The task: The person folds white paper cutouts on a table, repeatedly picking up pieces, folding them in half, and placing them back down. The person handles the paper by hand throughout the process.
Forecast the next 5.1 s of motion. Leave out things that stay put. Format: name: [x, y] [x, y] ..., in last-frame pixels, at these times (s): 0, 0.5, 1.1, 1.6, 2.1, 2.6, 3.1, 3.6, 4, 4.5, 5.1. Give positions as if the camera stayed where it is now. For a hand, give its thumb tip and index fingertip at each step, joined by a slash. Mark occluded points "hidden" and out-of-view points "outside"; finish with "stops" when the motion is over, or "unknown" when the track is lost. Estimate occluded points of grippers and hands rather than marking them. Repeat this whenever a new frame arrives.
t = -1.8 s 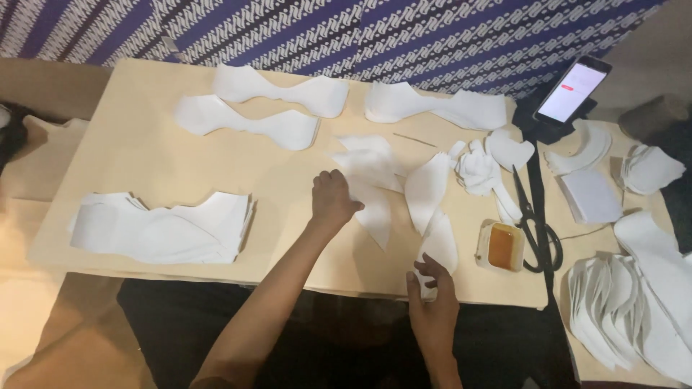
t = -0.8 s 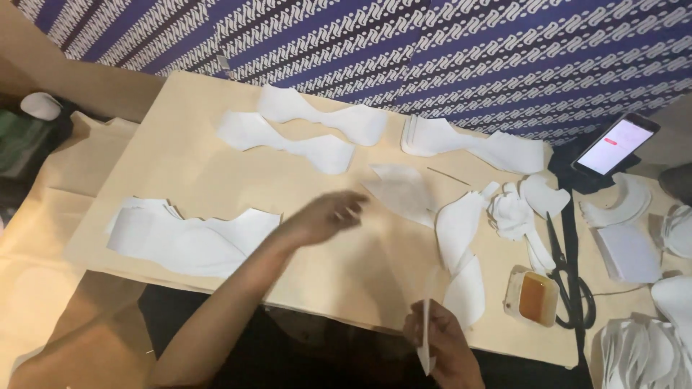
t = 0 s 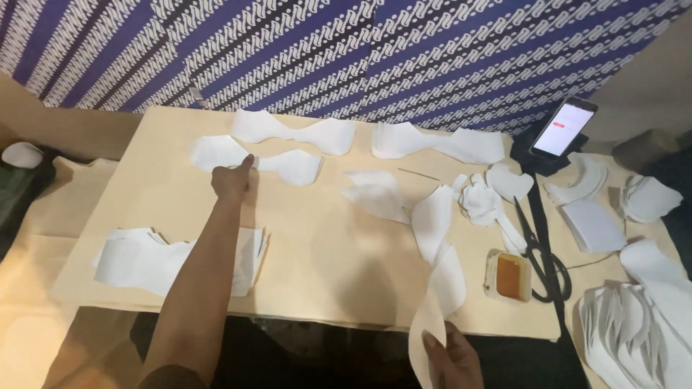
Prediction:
white leaf-shaped cutout: [428, 330] [471, 292] [466, 334] [445, 355] [443, 379] outside outside outside outside outside outside
white bow-shaped cutout: [257, 163] [251, 163] [286, 280] [344, 312] [361, 340] [364, 352] [368, 353] stops
left hand: [250, 156]/[234, 171] [236, 156]/[227, 155] [282, 280]/[290, 247] [338, 328]/[328, 346] [358, 369]/[380, 363] outside/[380, 363] [360, 382]/[381, 353] [360, 388]/[380, 356] outside/[372, 364] outside outside
right hand: [428, 327]/[425, 320] [491, 301]/[486, 272] [502, 328]/[479, 301] [516, 360]/[460, 322] [421, 379]/[434, 351] outside/[426, 368] outside/[423, 368] outside/[420, 366] outside outside outside

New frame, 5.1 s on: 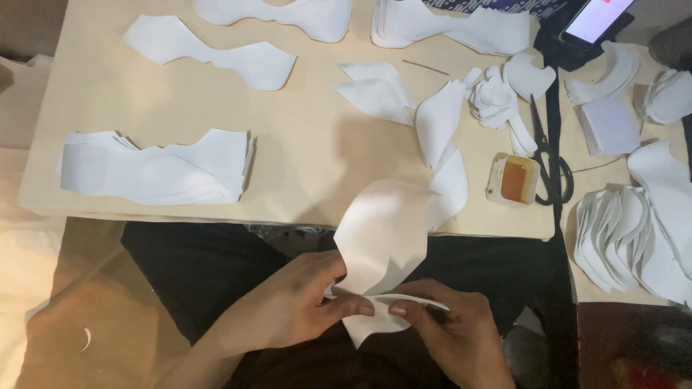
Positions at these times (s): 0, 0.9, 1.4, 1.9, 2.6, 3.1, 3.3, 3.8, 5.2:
white leaf-shaped cutout: [389, 311] [381, 309] [377, 296] [383, 265] [400, 246] [384, 218] [386, 212] [388, 231] [390, 212]
white bow-shaped cutout: [378, 246] [380, 255] [371, 252] [347, 239] [370, 274] [362, 262] [366, 260] [366, 270] [355, 224]
left hand: [375, 310]/[379, 282] [388, 294]/[398, 269] [381, 287]/[386, 271] [365, 245]/[353, 269] [388, 249]/[376, 255] [360, 227]/[353, 236] [370, 222]/[358, 231] [377, 246]/[384, 231] [368, 229]/[333, 243]
right hand: [400, 303]/[394, 300] [399, 289]/[409, 308] [402, 270]/[412, 279] [443, 229]/[418, 197] [390, 250]/[403, 204] [401, 254]/[420, 211] [401, 244]/[424, 221] [403, 242]/[416, 228] [386, 278]/[397, 268]

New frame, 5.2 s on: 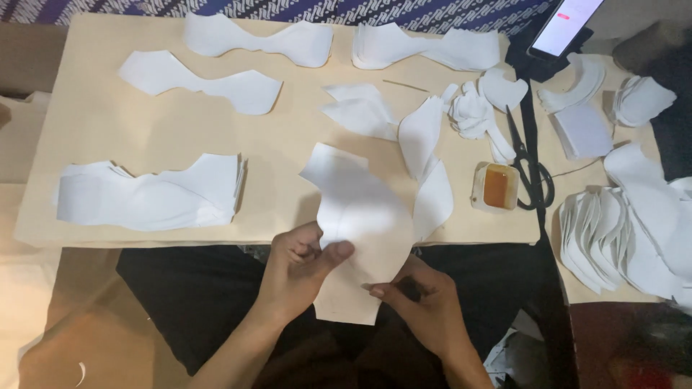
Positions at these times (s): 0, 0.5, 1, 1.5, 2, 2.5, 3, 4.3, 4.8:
white leaf-shaped cutout: [373, 225] [385, 267] [385, 265] [386, 258] [371, 226] [355, 224] [401, 284] hidden hidden
white bow-shaped cutout: [341, 238] [384, 234] [383, 227] [362, 229] [335, 232] [331, 250] [385, 270] hidden hidden
stack of wide white cutouts: [149, 197] [149, 197] [149, 197] [149, 197] [149, 197] [149, 197] [149, 197] [149, 197] [173, 175]
left hand: [351, 242]/[319, 257] [360, 283]/[349, 267] [353, 277]/[351, 272] [356, 259]/[339, 276] [350, 250]/[336, 260] [331, 232]/[319, 226] [371, 303]/[384, 278] [163, 214]/[165, 221] [156, 162]/[156, 156]
right hand: [373, 289]/[384, 278] [392, 241]/[389, 226] [403, 244]/[401, 231] [421, 188]/[414, 188] [363, 267]/[366, 259] [364, 272]/[374, 275] [417, 277]/[397, 266] [573, 198]/[557, 209] [442, 286]/[425, 287]

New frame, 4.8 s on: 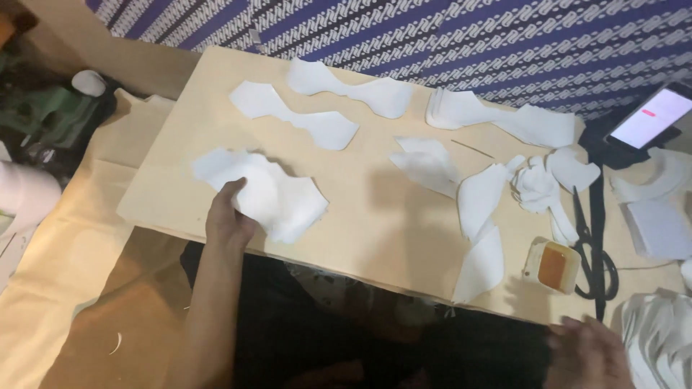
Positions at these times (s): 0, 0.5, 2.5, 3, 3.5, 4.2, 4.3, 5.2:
stack of wide white cutouts: [263, 197] [498, 258] outside stops
white bow-shaped cutout: [294, 117] [294, 117] [294, 117] [284, 116] [302, 112] [334, 227] [327, 245] [316, 251]
white leaf-shaped cutout: [480, 265] [480, 265] [480, 265] [480, 265] [480, 265] [481, 261] [485, 265] [508, 262]
left hand: [247, 180]/[246, 174] [422, 241]/[456, 221] [355, 132]/[358, 124] [294, 113]/[260, 124] [298, 101]/[295, 94] [340, 225]/[338, 196] [329, 235]/[330, 200] [317, 233]/[323, 206]
right hand: [477, 359]/[457, 355] [520, 288]/[507, 251] unknown

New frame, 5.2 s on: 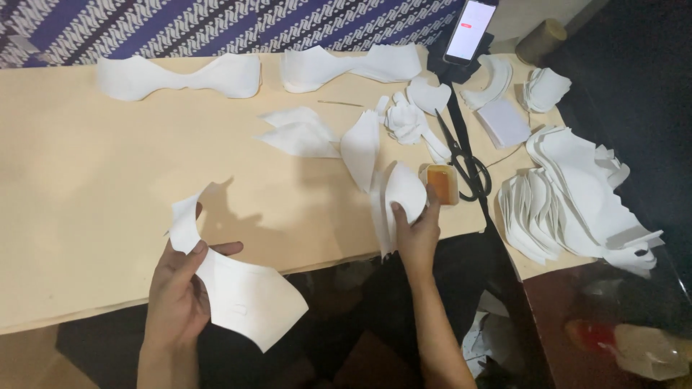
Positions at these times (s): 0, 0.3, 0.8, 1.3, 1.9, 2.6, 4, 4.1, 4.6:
white bow-shaped cutout: [214, 265] [193, 276] [208, 275] [222, 275] [261, 307] [273, 322] [297, 294] [297, 296] [304, 296]
white leaf-shaped cutout: [404, 194] [391, 196] [389, 205] stops
white leaf-shaped cutout: [299, 140] [299, 140] [293, 139] [351, 214] [359, 288] [361, 312] [330, 360] [329, 361] [332, 349]
left hand: [202, 246]/[202, 215] [176, 249]/[187, 222] [211, 266]/[216, 233] [235, 277]/[246, 241] [262, 312]/[285, 307] [282, 332]/[305, 341] [301, 358]/[289, 353] [303, 367]/[290, 348] [313, 357]/[316, 317]
right hand: [395, 209]/[425, 190] [374, 204]/[394, 184] [291, 150]/[294, 124] [378, 200]/[334, 186] [348, 286]/[340, 274] [337, 322]/[348, 311] [334, 345]/[336, 343] [332, 346]/[330, 341] [335, 344]/[334, 337]

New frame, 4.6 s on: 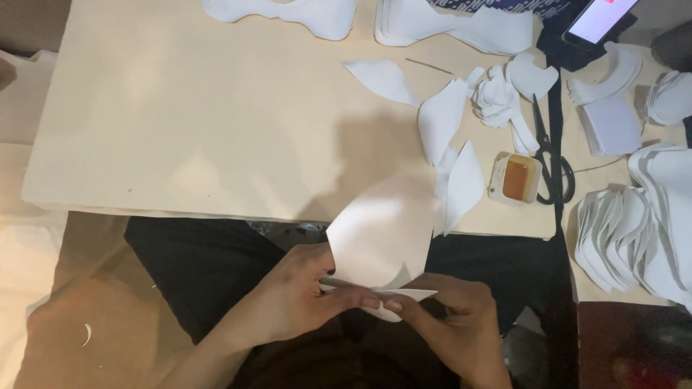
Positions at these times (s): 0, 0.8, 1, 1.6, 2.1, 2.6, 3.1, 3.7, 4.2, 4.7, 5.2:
white bow-shaped cutout: [376, 243] [363, 240] [368, 244] [369, 247] [368, 256] [366, 235] [366, 254] [362, 253] [354, 222] [359, 248] [352, 249]
white leaf-shaped cutout: [387, 303] [365, 300] [372, 299] [379, 299] [377, 304] [400, 252] [392, 220] [397, 231] [391, 212] [389, 218] [378, 214]
left hand: [375, 304]/[382, 267] [370, 256]/[351, 278] [374, 272]/[326, 292] [382, 286]/[351, 292] [382, 293]/[384, 277] [374, 243]/[379, 250] [359, 202]/[366, 227] [363, 216]/[364, 247] [366, 230]/[347, 257] [360, 223]/[349, 250] [345, 212]/[346, 232]
right hand: [391, 299]/[389, 293] [379, 309]/[384, 299] [390, 289]/[390, 286] [398, 282]/[401, 289] [388, 280]/[407, 279] [436, 175]/[405, 184] [389, 213]/[390, 179] [392, 239]/[400, 198] [404, 247]/[431, 207] [400, 249]/[418, 210] [388, 261]/[391, 244]

